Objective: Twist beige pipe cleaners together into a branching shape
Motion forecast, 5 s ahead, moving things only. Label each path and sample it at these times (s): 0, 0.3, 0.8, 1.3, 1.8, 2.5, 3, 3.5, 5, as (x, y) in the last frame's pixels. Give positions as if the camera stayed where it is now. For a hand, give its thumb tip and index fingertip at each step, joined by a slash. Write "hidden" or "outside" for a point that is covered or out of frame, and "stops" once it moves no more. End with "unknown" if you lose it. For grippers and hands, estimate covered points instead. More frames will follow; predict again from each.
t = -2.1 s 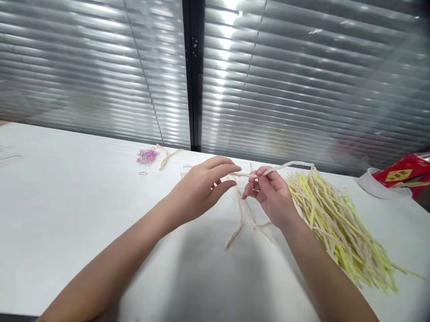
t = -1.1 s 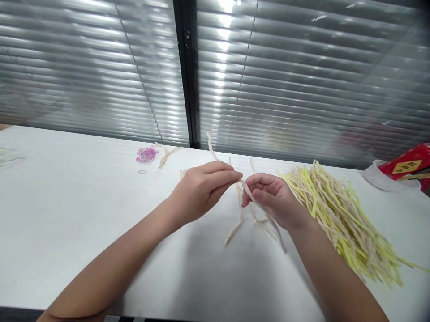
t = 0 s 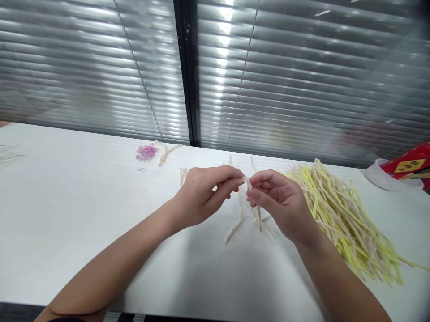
beige pipe cleaner: (247, 182) (247, 180) (246, 181) (246, 183) (244, 183) (249, 188) (253, 194) (247, 187) (250, 192)
left hand: (239, 183)/(245, 184) (243, 180)/(245, 187) (243, 180)/(244, 188) (243, 185)/(240, 193) (246, 186)/(241, 193) (247, 191)/(246, 196) (252, 198)/(251, 198) (249, 187)/(248, 190) (238, 194)/(241, 194)
right hand: (252, 193)/(249, 184) (250, 191)/(249, 185) (258, 187)/(255, 178) (259, 186)/(253, 180) (254, 192)/(245, 184) (254, 188)/(250, 192) (253, 198)/(254, 202) (248, 189)/(244, 194) (252, 194)/(254, 202)

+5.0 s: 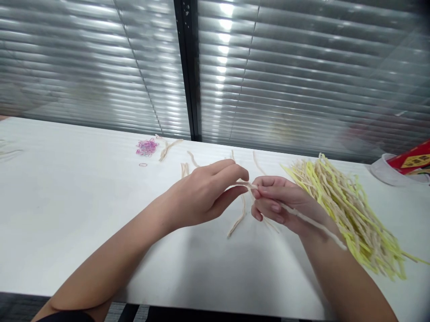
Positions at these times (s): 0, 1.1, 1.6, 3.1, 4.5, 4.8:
beige pipe cleaner: (254, 187) (258, 158) (260, 157) (255, 162) (229, 148) (235, 153)
left hand: (241, 189)/(244, 189) (228, 168)/(231, 173) (255, 190)/(257, 190) (246, 194)/(244, 199) (234, 168)/(233, 172) (239, 174)/(235, 178)
right hand: (256, 189)/(258, 197) (268, 165)/(262, 169) (263, 160)/(259, 164) (256, 168)/(255, 168) (244, 207)/(236, 204) (237, 201)/(232, 197)

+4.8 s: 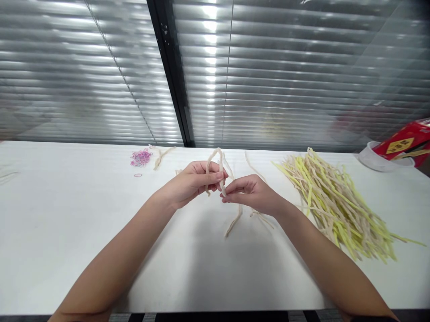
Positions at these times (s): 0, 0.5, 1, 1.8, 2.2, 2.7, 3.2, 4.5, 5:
beige pipe cleaner: (220, 156) (224, 160) (207, 152) (217, 153) (224, 162) (223, 159) (220, 179) (211, 177) (222, 163)
left hand: (225, 175)/(222, 180) (230, 179)/(227, 182) (219, 162)/(216, 165) (226, 167)/(224, 169) (234, 177)/(233, 180) (225, 165)/(233, 166) (216, 163)/(221, 168) (197, 148)/(207, 156) (222, 162)/(233, 159)
right hand: (226, 201)/(222, 198) (246, 177)/(240, 180) (247, 193)/(237, 191) (238, 190)/(235, 181) (240, 185)/(237, 193) (237, 177)/(236, 179) (225, 191)/(224, 188) (221, 192)/(219, 193) (232, 182)/(231, 182)

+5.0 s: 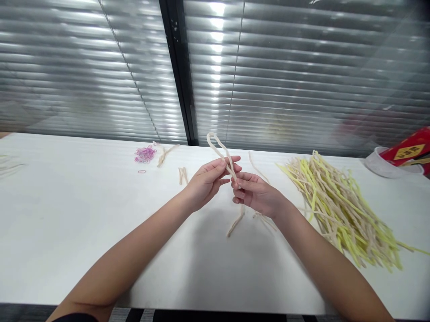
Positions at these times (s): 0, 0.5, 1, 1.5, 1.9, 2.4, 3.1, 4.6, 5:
beige pipe cleaner: (228, 163) (227, 163) (242, 180) (244, 185) (243, 184) (244, 184) (242, 183) (233, 170) (232, 171)
left hand: (228, 162)/(239, 159) (231, 168)/(235, 172) (240, 188)/(240, 194) (242, 195)/(241, 198) (242, 194)/(241, 197) (242, 195)/(242, 199) (241, 192)/(238, 197) (232, 167)/(234, 175) (232, 168)/(235, 177)
right hand: (237, 182)/(236, 182) (231, 192)/(227, 189) (241, 178)/(238, 176) (245, 177)/(244, 177) (246, 170)/(244, 170) (252, 166)/(251, 176) (251, 165)/(243, 167) (242, 177)/(232, 162) (242, 178)/(230, 163)

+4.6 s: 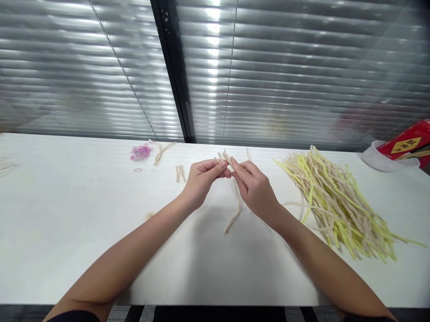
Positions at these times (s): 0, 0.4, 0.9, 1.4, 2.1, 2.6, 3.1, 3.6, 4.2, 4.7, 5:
beige pipe cleaner: (229, 167) (228, 168) (236, 169) (237, 165) (240, 165) (229, 168) (231, 171) (236, 173) (231, 171) (226, 168) (226, 172)
left hand: (227, 163)/(230, 172) (228, 164)/(231, 173) (221, 159)/(225, 161) (220, 160)/(224, 164) (228, 169)/(231, 165) (231, 172)/(232, 172) (230, 172)/(228, 170) (233, 174)/(230, 177) (233, 175)/(231, 174) (231, 170)/(231, 180) (230, 171)/(229, 184)
right hand: (239, 174)/(227, 158) (238, 175)/(226, 159) (243, 165)/(242, 166) (242, 171)/(244, 162) (251, 164)/(254, 161) (241, 168)/(242, 168) (242, 171)/(241, 171) (241, 170)/(243, 169) (236, 175)/(227, 173) (237, 181)/(225, 170) (238, 185)/(225, 184)

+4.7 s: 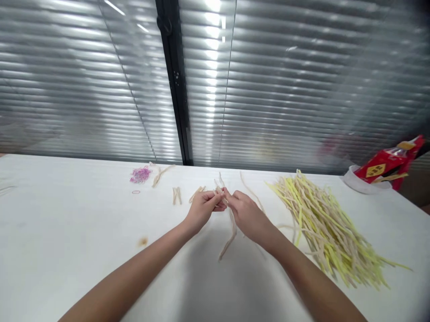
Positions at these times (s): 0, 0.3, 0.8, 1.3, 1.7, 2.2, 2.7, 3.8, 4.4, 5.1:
beige pipe cleaner: (221, 191) (221, 195) (216, 196) (216, 194) (216, 195) (220, 199) (218, 200) hidden hidden hidden
beige pipe cleaner: (232, 222) (232, 222) (232, 222) (232, 222) (232, 222) (232, 222) (232, 222) (232, 222) (233, 220) (219, 221)
left hand: (226, 193)/(226, 203) (225, 194)/(224, 207) (215, 186)/(218, 195) (214, 184)/(218, 191) (215, 187)/(217, 192) (221, 194)/(219, 199) (218, 191)/(219, 195) (198, 185)/(182, 195) (207, 197)/(198, 203) (214, 187)/(218, 191)
right hand: (232, 204)/(220, 193) (233, 208)/(220, 207) (221, 203)/(213, 198) (222, 202)/(215, 192) (228, 203)/(218, 194) (226, 201)/(221, 208) (223, 203)/(216, 206) (240, 204)/(234, 201) (234, 208)/(228, 211) (221, 214)/(214, 215)

